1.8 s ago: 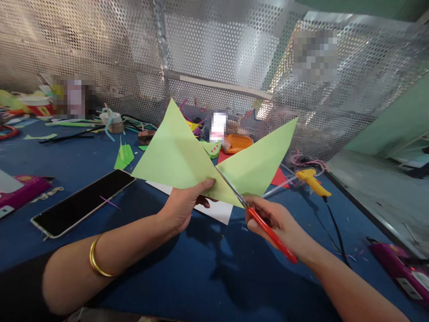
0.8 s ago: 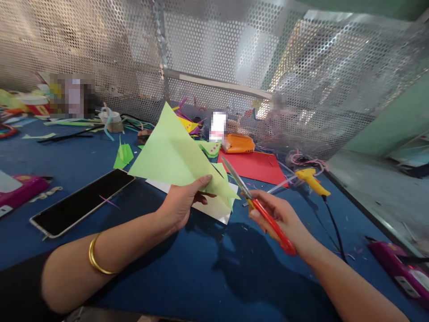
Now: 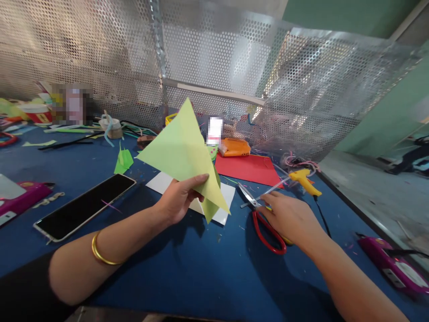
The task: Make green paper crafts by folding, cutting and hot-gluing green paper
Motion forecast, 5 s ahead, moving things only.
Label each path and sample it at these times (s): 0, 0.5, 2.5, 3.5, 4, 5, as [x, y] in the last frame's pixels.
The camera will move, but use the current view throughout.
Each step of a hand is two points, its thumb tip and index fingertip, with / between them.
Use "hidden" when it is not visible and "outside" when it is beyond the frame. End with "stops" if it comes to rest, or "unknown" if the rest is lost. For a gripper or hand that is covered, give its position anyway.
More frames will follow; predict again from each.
scissors with red and yellow handles: [260, 215] [276, 229] stops
light green paper triangle: [184, 154] [192, 154] [46, 162] stops
light green paper triangle: [211, 204] [226, 197] [250, 166] [216, 190] [216, 191] [224, 217]
left hand: [209, 176]/[207, 174] [215, 181]/[213, 181] [161, 138]/[162, 138] [212, 179]/[212, 177] [216, 180]/[213, 180] [224, 196]/[223, 198]
right hand: [259, 205]/[261, 203] [229, 185]/[228, 192] [259, 174]/[259, 182] [257, 189]/[256, 196] [255, 195]/[253, 200] [248, 184]/[243, 190]

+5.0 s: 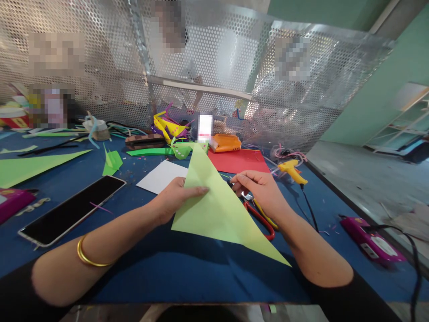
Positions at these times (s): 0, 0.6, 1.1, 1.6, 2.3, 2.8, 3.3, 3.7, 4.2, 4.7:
light green paper triangle: [213, 210] [244, 211] [217, 213] [215, 233] [213, 228] [221, 194] [227, 191] [229, 188] [233, 185] [234, 186]
left hand: [212, 190]/[212, 193] [216, 194]/[220, 198] [202, 170]/[209, 177] [213, 190]/[213, 189] [213, 188]/[211, 189] [212, 187]/[211, 183] [213, 189]/[212, 179] [214, 189]/[210, 166] [209, 185]/[207, 171] [207, 183]/[206, 170]
right hand: [235, 176]/[231, 183] [236, 189]/[226, 191] [225, 195]/[229, 200] [223, 186]/[222, 189] [226, 183]/[226, 194] [232, 184]/[235, 177] [226, 193]/[224, 178] [230, 188]/[233, 172] [237, 183]/[241, 169] [239, 182]/[243, 172]

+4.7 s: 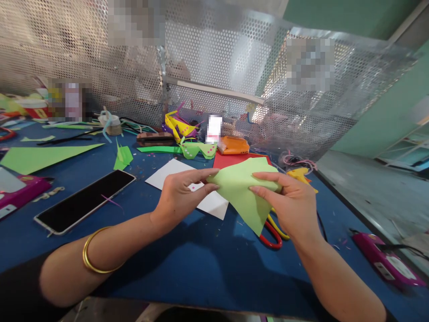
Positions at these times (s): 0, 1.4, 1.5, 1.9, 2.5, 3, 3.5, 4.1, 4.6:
light green paper triangle: [245, 190] [256, 170] [263, 165] [275, 255] [231, 285] [284, 221] [226, 222] [226, 191] [226, 191]
left hand: [219, 184]/[218, 171] [214, 178]/[220, 170] [213, 178]/[219, 161] [184, 162]/[185, 176] [194, 275]/[208, 267] [206, 212]/[216, 215] [195, 208]/[203, 214] [185, 207]/[195, 198] [190, 210]/[190, 207]
right hand: [250, 185]/[254, 175] [270, 178]/[284, 150] [273, 177]/[282, 154] [256, 228]/[254, 225] [236, 270]/[234, 276] [263, 216]/[249, 214] [234, 215]/[220, 214] [230, 205]/[232, 205] [230, 205]/[233, 205]

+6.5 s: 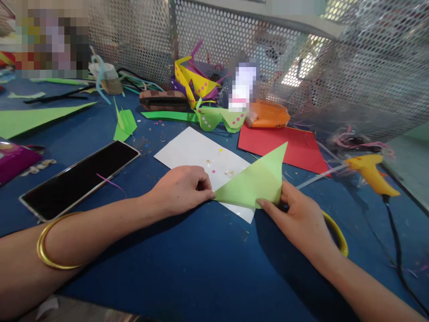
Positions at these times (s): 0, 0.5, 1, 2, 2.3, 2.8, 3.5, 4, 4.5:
light green paper triangle: [257, 182] [254, 183] [253, 184] [258, 186] [256, 184] [255, 184] [260, 174] [292, 104] [293, 160]
left hand: [213, 193]/[206, 195] [213, 192]/[205, 198] [214, 198]/[237, 201] [241, 245]/[245, 208] [240, 244]/[243, 207] [241, 243]/[245, 206] [222, 187]/[232, 185] [240, 117]/[232, 128] [258, 166]/[251, 178]
right hand: [262, 199]/[267, 196] [262, 198]/[275, 168] [261, 198]/[273, 168] [285, 205]/[273, 187] [256, 230]/[245, 204] [269, 217]/[259, 202] [283, 203]/[273, 192] [343, 142]/[320, 134] [291, 170]/[280, 169]

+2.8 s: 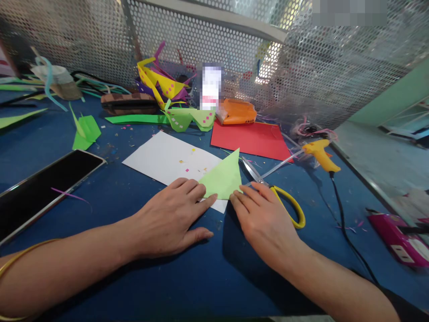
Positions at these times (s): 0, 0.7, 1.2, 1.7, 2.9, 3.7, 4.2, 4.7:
light green paper triangle: [225, 178] [224, 167] [234, 103] [248, 151] [263, 149] [236, 172] [225, 182] [234, 182]
left hand: [214, 234]/[218, 199] [190, 184]/[202, 182] [190, 117]/[187, 127] [218, 160]/[217, 172] [227, 180]/[220, 194] [216, 165]/[210, 174] [212, 160]/[203, 173] [219, 176]/[227, 172]
right hand: [239, 205]/[231, 194] [245, 190]/[237, 182] [282, 132]/[272, 127] [246, 160]/[241, 161] [257, 159]/[250, 159] [233, 177]/[228, 173] [247, 171]/[242, 164] [269, 170]/[269, 161]

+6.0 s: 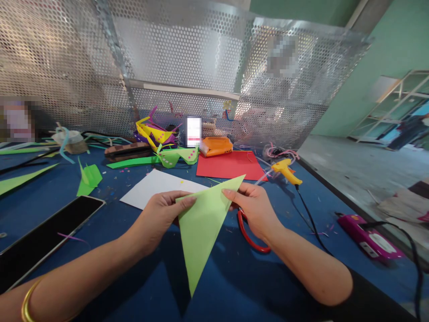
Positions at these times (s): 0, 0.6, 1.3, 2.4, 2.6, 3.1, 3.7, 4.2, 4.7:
scissors with red and yellow handles: [244, 224] [244, 224] [244, 224] [244, 224] [244, 224] [245, 214] [275, 188] [240, 187] [242, 184]
light green paper triangle: [203, 222] [195, 174] [204, 187] [210, 192] [206, 214] [178, 185] [180, 190] [183, 197] [187, 198]
left hand: [200, 196]/[202, 198] [189, 189]/[197, 193] [196, 196]/[198, 199] [190, 194]/[187, 167] [192, 214]/[206, 205] [187, 172]/[188, 170] [185, 181]/[186, 182] [193, 191]/[192, 192] [194, 186]/[192, 188]
right hand: [223, 188]/[219, 191] [230, 188]/[223, 189] [214, 202]/[216, 212] [220, 200]/[220, 204] [214, 213]/[217, 221] [260, 227]/[251, 216] [262, 198]/[263, 187] [223, 199]/[230, 177] [225, 193]/[231, 173]

